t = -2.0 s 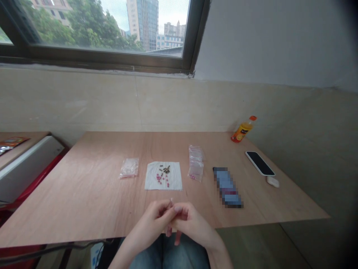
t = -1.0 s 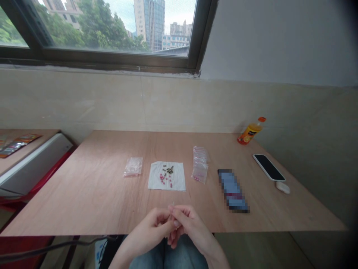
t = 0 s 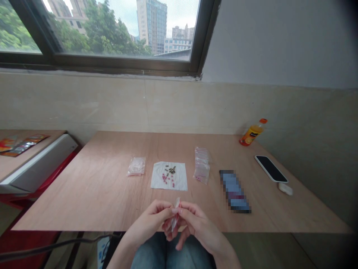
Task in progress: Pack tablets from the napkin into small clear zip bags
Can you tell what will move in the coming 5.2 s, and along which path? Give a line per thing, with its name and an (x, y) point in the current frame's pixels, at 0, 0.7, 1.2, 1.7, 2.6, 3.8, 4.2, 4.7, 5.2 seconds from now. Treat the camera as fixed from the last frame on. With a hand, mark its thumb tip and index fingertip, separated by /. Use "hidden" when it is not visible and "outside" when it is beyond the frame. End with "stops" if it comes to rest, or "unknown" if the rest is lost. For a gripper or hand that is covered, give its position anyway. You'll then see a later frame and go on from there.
small clear zip bag: (176, 214) (177, 204) (176, 204) (175, 202) (182, 203) (186, 169) (179, 170) (184, 167) (167, 163)
left hand: (178, 207)/(169, 224) (173, 204)/(173, 215) (169, 202)/(171, 211) (164, 202)/(174, 201) (176, 205)/(185, 203) (154, 172)/(155, 167) (152, 173)/(155, 169) (151, 169)/(156, 166) (166, 166)/(166, 168)
right hand: (175, 207)/(170, 219) (175, 201)/(175, 213) (176, 202)/(178, 214) (176, 201)/(178, 215) (179, 189)/(172, 190) (179, 168)/(190, 166) (173, 170)/(185, 164) (177, 167)/(188, 163) (167, 169)/(163, 170)

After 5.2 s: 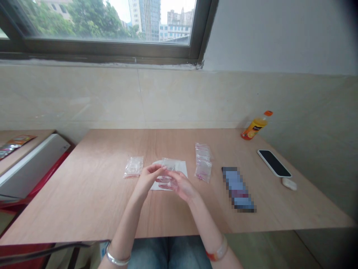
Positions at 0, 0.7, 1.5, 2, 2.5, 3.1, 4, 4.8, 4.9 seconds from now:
small clear zip bag: (167, 167) (133, 164) (135, 166) (135, 167) stops
small clear zip bag: (203, 171) (203, 171) (203, 171) (203, 171) (203, 169) (200, 189) (192, 221) (181, 234) (181, 233)
left hand: (165, 168)/(165, 169) (133, 156)/(133, 156) (137, 170)/(141, 162) (138, 169)/(140, 161) (147, 163)/(149, 160) (189, 191)/(190, 184) (200, 229)/(185, 230) (190, 220)/(179, 227) (190, 219)/(179, 225)
right hand: (166, 171)/(162, 172) (138, 172)/(141, 159) (132, 187)/(135, 174) (153, 183)/(148, 178) (207, 171)/(211, 164) (205, 186)/(204, 187) (190, 210)/(189, 230) (184, 219)/(185, 233) (184, 218)/(184, 233)

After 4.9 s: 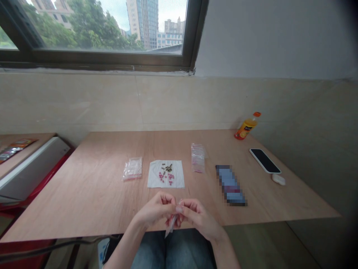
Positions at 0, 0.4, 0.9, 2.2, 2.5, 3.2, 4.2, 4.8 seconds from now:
small clear zip bag: (174, 219) (178, 202) (179, 201) (177, 171) (177, 167) (185, 166) (131, 165) (131, 164)
left hand: (182, 208)/(173, 215) (176, 200)/(170, 203) (172, 201)/(180, 198) (169, 181)/(158, 167) (169, 180)/(157, 166) (162, 171)/(158, 164) (131, 162)/(128, 155) (136, 169)/(139, 162)
right hand: (177, 206)/(177, 220) (178, 196)/(185, 213) (179, 191)/(178, 204) unknown

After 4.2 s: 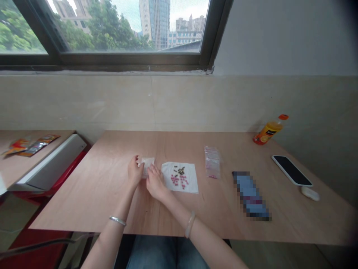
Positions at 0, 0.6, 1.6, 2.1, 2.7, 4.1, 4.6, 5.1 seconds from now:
small clear zip bag: (213, 167) (213, 167) (213, 166) (212, 166) (220, 170) (201, 200) (200, 215) (198, 215)
left hand: (144, 162)/(140, 155) (148, 169)/(151, 162) (145, 169)/(143, 159) (147, 162)/(146, 156) (179, 162)/(179, 160) (199, 196)/(187, 200) (207, 221)/(191, 214) (204, 219)/(192, 217)
right hand: (149, 177)/(147, 167) (144, 185)/(148, 172) (220, 170)/(228, 165) (215, 168)/(219, 170) (224, 166)/(221, 168) (203, 188)/(205, 190) (195, 202)/(192, 216) (194, 211)/(192, 219)

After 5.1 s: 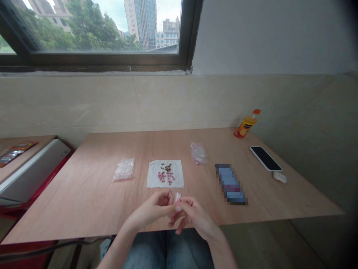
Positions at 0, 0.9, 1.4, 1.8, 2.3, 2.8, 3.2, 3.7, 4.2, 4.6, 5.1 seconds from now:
small clear zip bag: (177, 205) (182, 201) (182, 198) (182, 199) (179, 195) (180, 203) (175, 214) (174, 211) (173, 215) (170, 206) (177, 193)
left hand: (181, 207)/(172, 208) (173, 198)/(174, 196) (170, 198)/(166, 193) (170, 198)/(166, 192) (169, 195)/(164, 189) (173, 191)/(167, 200) (181, 213)/(171, 214) (179, 216)/(175, 221) (178, 210)/(174, 222) (176, 198)/(169, 208) (177, 188)/(174, 199)
right hand: (173, 202)/(172, 210) (187, 198)/(184, 204) (192, 194)/(186, 195) (192, 198)/(192, 204) (190, 194)/(193, 204) (178, 198)/(180, 208) (174, 204)/(176, 215) (172, 202)/(174, 214) (171, 201)/(173, 213) (173, 195)/(167, 204) (174, 184)/(175, 197)

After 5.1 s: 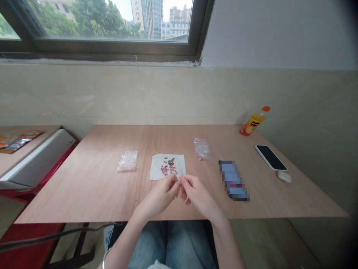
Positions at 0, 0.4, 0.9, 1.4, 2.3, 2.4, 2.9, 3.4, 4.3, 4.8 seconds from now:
small clear zip bag: (180, 186) (175, 182) (176, 185) (178, 190) (190, 159) (183, 162) (180, 166) (189, 153) (128, 158) (128, 158)
left hand: (181, 181)/(177, 191) (172, 179)/(171, 188) (169, 184)/(175, 188) (171, 186)/(180, 188) (168, 178)/(160, 162) (168, 178)/(158, 163) (167, 180)/(158, 165) (150, 160)/(149, 157) (127, 163)/(129, 159) (129, 165)/(133, 159)
right hand: (178, 177)/(178, 190) (177, 180)/(178, 192) (175, 181)/(174, 193) (180, 175)/(167, 184) (177, 160)/(181, 161) (174, 162)/(180, 162) (173, 165)/(178, 163) (181, 159)/(181, 159) (127, 172)/(128, 164) (130, 172)/(128, 167)

